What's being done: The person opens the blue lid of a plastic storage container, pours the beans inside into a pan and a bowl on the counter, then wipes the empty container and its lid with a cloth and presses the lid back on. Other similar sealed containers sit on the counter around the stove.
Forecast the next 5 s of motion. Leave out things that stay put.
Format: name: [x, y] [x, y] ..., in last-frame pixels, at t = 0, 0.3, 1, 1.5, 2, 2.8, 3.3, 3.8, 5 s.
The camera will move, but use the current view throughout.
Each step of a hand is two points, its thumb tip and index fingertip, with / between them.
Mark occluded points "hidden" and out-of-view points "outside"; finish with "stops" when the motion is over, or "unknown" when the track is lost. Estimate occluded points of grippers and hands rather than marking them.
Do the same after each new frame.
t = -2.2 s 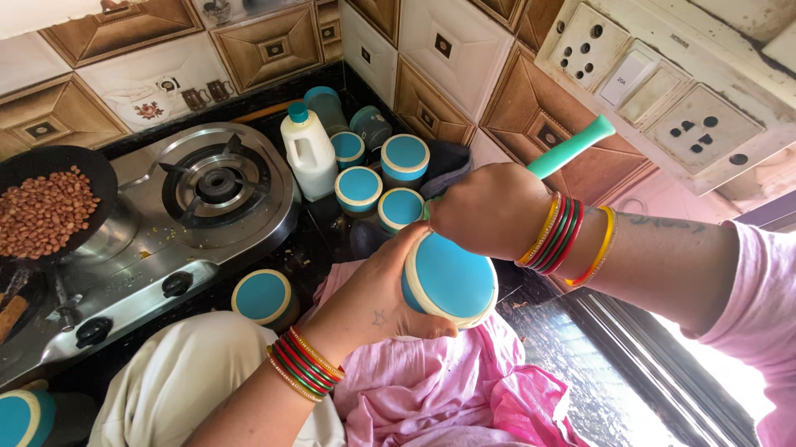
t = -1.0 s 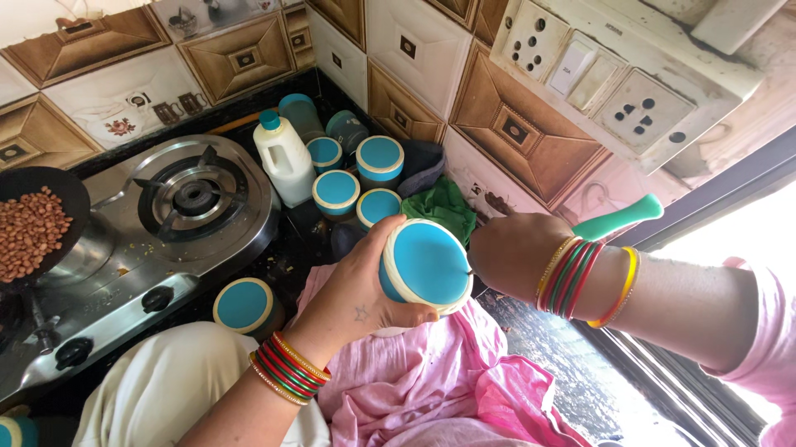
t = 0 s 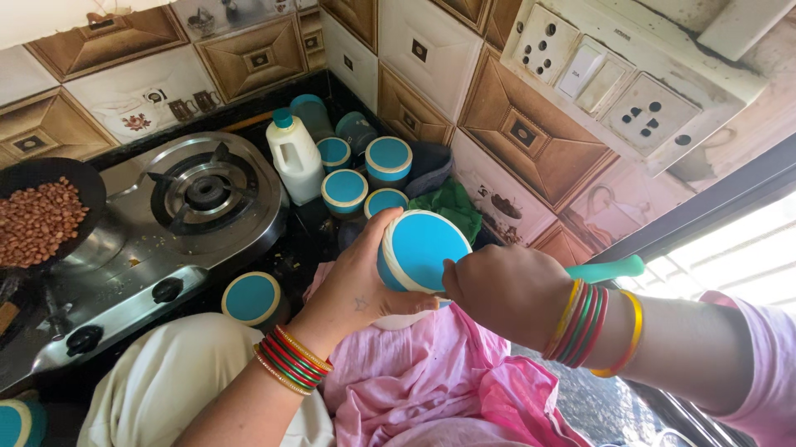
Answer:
knife with mint green handle: [560, 277] [460, 240] [499, 246] [515, 255] [526, 258] [519, 289] [520, 296] [540, 299] [572, 288]
left hand: [435, 311]/[397, 211] [428, 304]/[400, 215] [418, 310]/[391, 208] [420, 307]/[394, 208] [417, 306]/[391, 210] [416, 308]/[392, 222] [412, 308]/[387, 223] [409, 312]/[386, 225] [409, 317]/[388, 224]
right hand: [457, 283]/[473, 287] [440, 222]/[458, 249] [478, 191]/[459, 190] [494, 194]/[480, 199] [500, 199]/[485, 200] [502, 218]/[484, 219] [464, 278]/[468, 251] [469, 270]/[476, 278] [472, 309]/[456, 289]

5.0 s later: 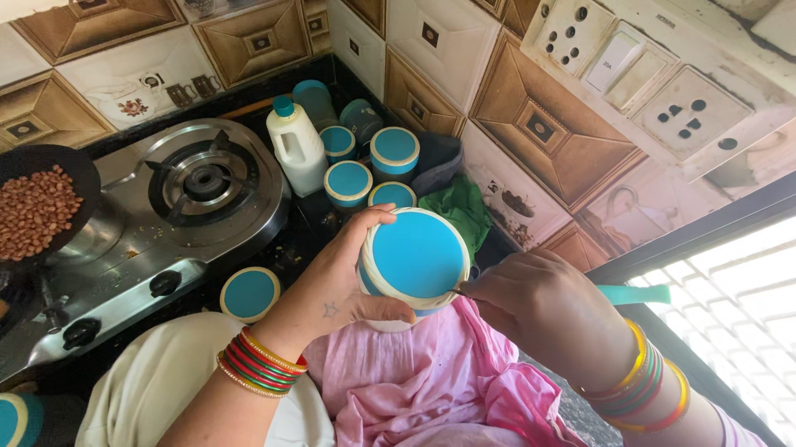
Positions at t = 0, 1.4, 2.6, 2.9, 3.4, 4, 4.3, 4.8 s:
white plastic container with blue lid: [412, 264] [435, 252] [432, 249] [433, 246] [432, 246] [430, 249] [399, 253] [399, 256]
knife with mint green handle: [591, 294] [602, 316] [608, 307] [616, 307] [610, 308] [605, 314] [601, 305] [575, 281]
left hand: [412, 320]/[390, 219] [445, 308]/[459, 217] [452, 294]/[456, 216] [454, 290]/[457, 214] [453, 293]/[457, 214] [451, 292]/[453, 215] [411, 303]/[418, 218] [409, 307]/[421, 222]
right hand: [479, 313]/[463, 291] [485, 309]/[472, 288] [498, 304]/[482, 273] [496, 297]/[489, 276] [492, 292]/[483, 268] [495, 310]/[481, 289] [486, 288]/[481, 266] [463, 283]/[452, 255]

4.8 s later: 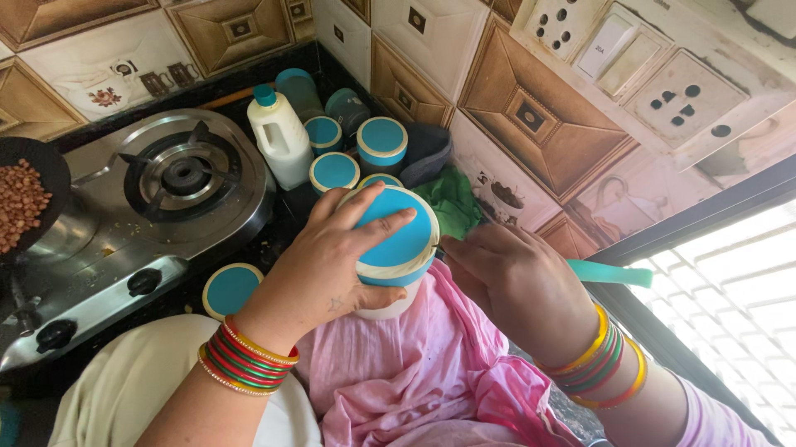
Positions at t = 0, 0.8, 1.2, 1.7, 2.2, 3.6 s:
white plastic container with blue lid: [391, 247] [393, 245] [391, 242] [391, 242] [390, 241] [370, 228]
knife with mint green handle: [567, 268] [573, 278] [575, 274] [570, 278] [574, 271] [531, 273]
left hand: [401, 299]/[412, 213] [405, 294]/[415, 209] [405, 293]/[416, 209] [404, 293]/[415, 206] [403, 291]/[414, 206] [385, 261]/[376, 177]
right hand: [456, 273]/[444, 245] [457, 279]/[456, 262] [455, 277]/[451, 251] [452, 278]/[449, 257] [452, 266]/[448, 246] [420, 241]/[420, 217]

